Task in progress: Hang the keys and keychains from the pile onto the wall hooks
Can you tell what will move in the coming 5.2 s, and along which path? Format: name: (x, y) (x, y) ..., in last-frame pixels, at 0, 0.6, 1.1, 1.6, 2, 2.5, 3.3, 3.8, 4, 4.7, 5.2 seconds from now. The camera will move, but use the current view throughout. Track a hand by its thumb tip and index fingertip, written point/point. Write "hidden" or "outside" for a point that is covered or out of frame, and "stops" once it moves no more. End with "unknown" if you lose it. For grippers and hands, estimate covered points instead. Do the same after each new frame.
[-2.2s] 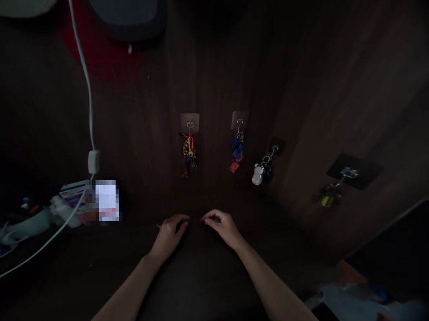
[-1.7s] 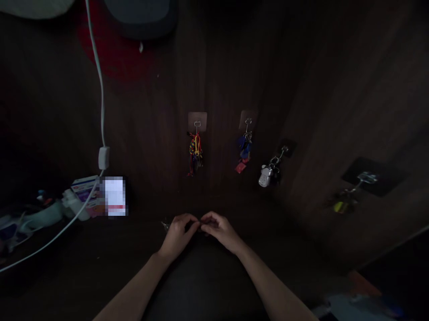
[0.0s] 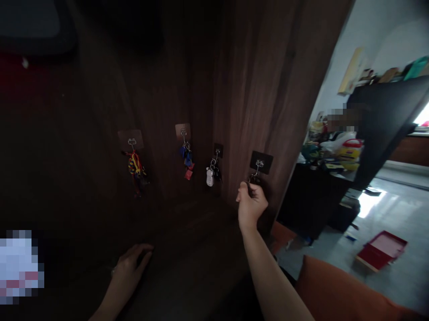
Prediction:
set of silver keys: (94, 274) (94, 274) (94, 274) (94, 274) (94, 274) (116, 270) (156, 252) (171, 238) (180, 231) (242, 188) (247, 184)
left hand: (151, 250)/(154, 250) (149, 255)/(153, 253) (143, 255)/(148, 253) (110, 251)/(116, 247) (115, 265)/(113, 269) (132, 253)/(132, 256) (157, 253)/(162, 251) (158, 261)/(164, 256) (156, 259)/(162, 259) (150, 260)/(156, 259) (149, 263)/(155, 260)
right hand: (243, 182)/(243, 187) (248, 180)/(251, 186) (227, 193)/(230, 199) (183, 227)/(186, 230) (180, 233)/(182, 237) (172, 241)/(171, 244) (165, 247)/(162, 251) (174, 235)/(173, 241) (183, 225)/(183, 231) (248, 180)/(247, 185) (254, 176)/(256, 180)

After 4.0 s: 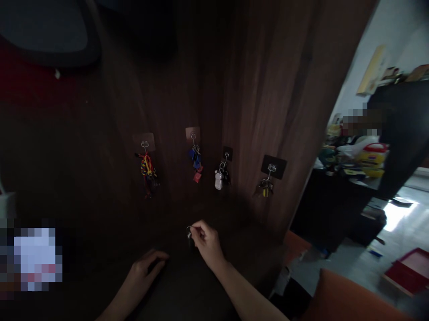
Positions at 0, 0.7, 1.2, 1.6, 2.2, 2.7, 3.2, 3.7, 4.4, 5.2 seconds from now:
set of silver keys: (190, 235) (253, 193) (258, 189) (260, 190) stops
left hand: (165, 261)/(171, 261) (160, 262)/(165, 261) (158, 265)/(164, 262) (158, 265)/(164, 262) (158, 264)/(164, 262) (157, 263)/(164, 260) (159, 267)/(164, 263) (162, 269)/(166, 266) (123, 256)/(128, 224) (109, 254)/(104, 224)
right hand: (192, 228)/(191, 234) (260, 185)/(259, 190) (266, 181)/(268, 185) (268, 184)/(272, 185) (204, 222)/(201, 223) (185, 242)/(181, 245) (184, 245)/(180, 249) (178, 247)/(177, 252) (205, 226)/(199, 209) (200, 224)/(199, 204)

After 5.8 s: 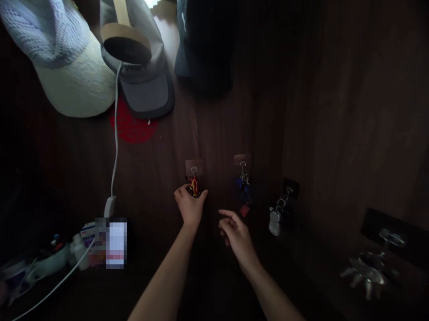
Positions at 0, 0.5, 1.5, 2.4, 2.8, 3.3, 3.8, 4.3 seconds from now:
red and yellow braided keychain bunch: (193, 188) (192, 193) (180, 179) (190, 257) stops
blue key bunch with red tag: (243, 193) (243, 193) (243, 193) (249, 187) (253, 184) (252, 187) (228, 272) (228, 272)
left hand: (203, 191)/(190, 184) (200, 191)/(198, 191) (185, 169)/(191, 172) (213, 222)/(219, 214) (237, 184)/(246, 172) (235, 191)/(243, 174) (244, 182)/(244, 174) (267, 208)/(268, 198)
right hand: (220, 220)/(218, 212) (207, 184)/(193, 174) (199, 189)/(191, 176) (244, 185)/(248, 184) (247, 177)/(252, 177) (244, 183)/(245, 184) (230, 242)/(228, 236) (276, 214)/(289, 206)

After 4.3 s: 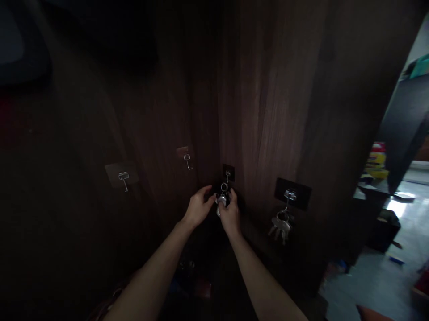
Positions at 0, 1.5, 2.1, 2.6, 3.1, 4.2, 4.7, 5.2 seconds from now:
set of silver keys: (281, 227) (281, 227) (281, 227) (281, 227) (279, 225) (227, 236) hidden hidden
silver-white pendant keychain: (222, 203) (195, 239) (186, 249) stops
black key fob bunch: hidden (227, 190) (225, 192) (223, 218) hidden hidden (199, 253) (199, 253)
keys with yellow-green tag: hidden hidden hidden hidden (280, 228) (228, 241) hidden hidden
left hand: (215, 197)/(214, 187) (203, 239)/(204, 237) (224, 187)/(225, 195) (231, 219)/(232, 217) (297, 225)/(287, 219) (239, 247)/(237, 233) (166, 286)/(178, 269) outside/(127, 296)
right hand: (222, 200)/(230, 189) (229, 188)/(227, 182) (233, 192)/(225, 183) (255, 229)/(243, 214) (327, 231)/(313, 218) (298, 232)/(286, 210) (233, 276)/(220, 268) (180, 277)/(179, 256)

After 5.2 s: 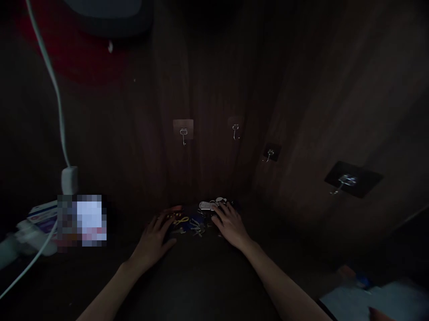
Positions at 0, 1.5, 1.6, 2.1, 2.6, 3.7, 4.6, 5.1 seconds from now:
left hand: (172, 237)/(175, 217) (166, 257)/(169, 251) (162, 258)/(164, 253) (170, 283)/(172, 282) (183, 299)/(171, 312) (106, 292)/outside (118, 288)/outside (158, 251)/(159, 284)
right hand: (213, 218)/(212, 206) (205, 248)/(203, 248) (204, 250)/(204, 251) (213, 269)/(214, 278) (222, 269)/(235, 287) (250, 233)/(239, 264) (248, 236)/(239, 268) (235, 238)/(225, 245)

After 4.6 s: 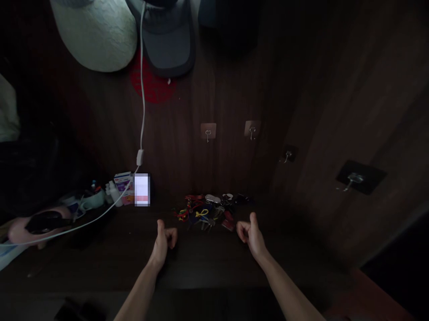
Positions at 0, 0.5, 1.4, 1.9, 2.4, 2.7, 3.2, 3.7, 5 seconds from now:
red-orange cord loop: (194, 199) (194, 199) (199, 197) (192, 187) (214, 208) (219, 212) (214, 168) (209, 149) (207, 151)
left hand: (162, 220)/(173, 247) (184, 210)/(183, 233) (200, 195)/(201, 198) (191, 186)/(193, 187) (216, 198)/(218, 196) (223, 202)/(224, 203) (207, 161)/(209, 163) (204, 144)/(208, 140) (200, 186)/(203, 182)
right hand: (252, 214)/(243, 238) (241, 213)/(234, 221) (237, 211)/(235, 217) (237, 210)/(236, 216) (235, 211)/(231, 213) (222, 205)/(220, 206) (221, 162)/(220, 166) (214, 146)/(213, 148) (211, 187)/(209, 187)

